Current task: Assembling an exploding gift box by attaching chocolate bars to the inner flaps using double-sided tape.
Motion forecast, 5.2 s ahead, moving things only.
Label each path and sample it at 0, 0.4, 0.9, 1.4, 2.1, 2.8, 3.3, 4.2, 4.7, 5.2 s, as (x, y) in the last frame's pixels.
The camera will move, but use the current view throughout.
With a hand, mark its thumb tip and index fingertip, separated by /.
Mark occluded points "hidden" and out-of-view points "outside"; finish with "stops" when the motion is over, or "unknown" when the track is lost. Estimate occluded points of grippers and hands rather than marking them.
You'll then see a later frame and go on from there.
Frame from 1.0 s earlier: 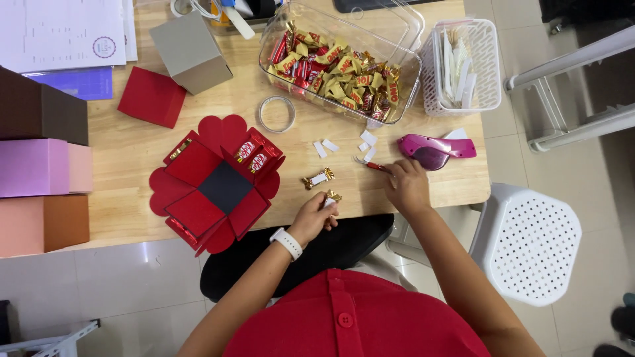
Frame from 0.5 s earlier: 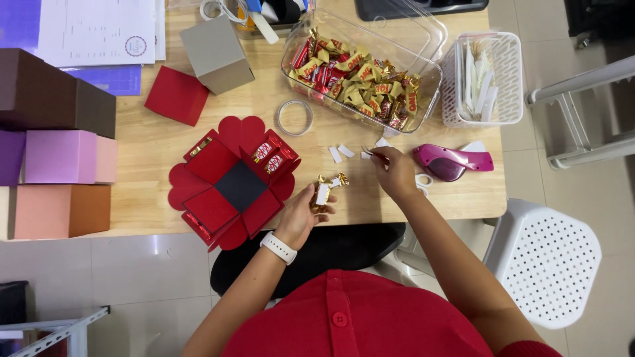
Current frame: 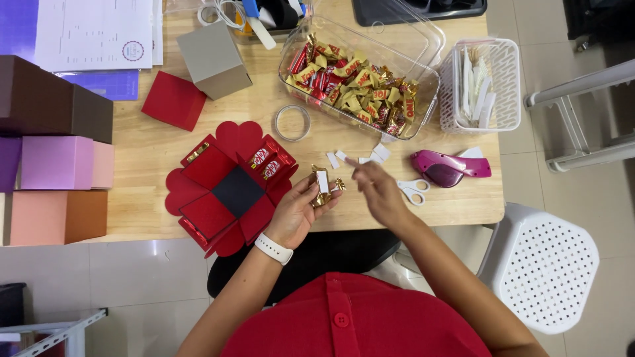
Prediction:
red-handled tweezers: (355, 166) (342, 197) (349, 196) (348, 195) (347, 194) (346, 194) (342, 192) (358, 189) (354, 196) (352, 195)
left hand: (317, 185)/(324, 172) (319, 185)/(322, 173) (323, 187)/(318, 175) (326, 186)/(315, 177) (325, 188)/(315, 181) (325, 187)/(315, 182) (326, 189)/(324, 182) (332, 186)/(331, 181) stops
right hand: (360, 172)/(349, 172) (339, 197)/(332, 189) (344, 194)/(336, 186) (342, 193)/(334, 186) (342, 192)/(330, 184) (342, 191)/(331, 184) (342, 190)/(330, 185) (348, 193)/(342, 175) (348, 196)/(339, 188) (351, 195)/(339, 189)

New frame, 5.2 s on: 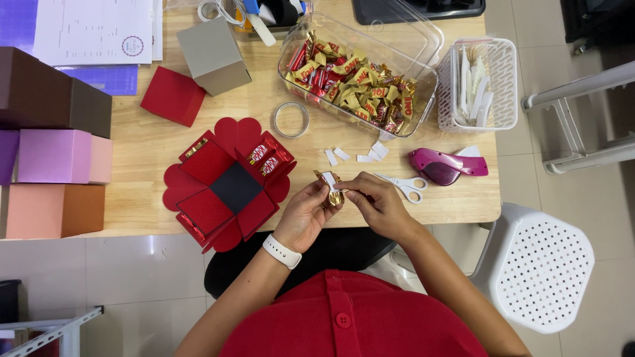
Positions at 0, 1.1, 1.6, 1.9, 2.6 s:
gold-wrapped chocolate bar: (330, 185) (329, 185) (317, 203) (306, 209) (314, 190)
gold-wrapped chocolate bar: (329, 182) (329, 182) (329, 182) (329, 182) (347, 197)
red-handled tweezers: (349, 191) (348, 190) (369, 160) (368, 170) (364, 194)
left hand: (328, 183)/(331, 181) (329, 186)/(331, 179) (315, 203)/(320, 192) (306, 206)/(308, 200) (321, 207)/(321, 188)
right hand: (348, 191)/(336, 185) (347, 188)/(336, 181) (368, 164)/(365, 156) (341, 190)/(338, 167) (354, 202)/(344, 194)

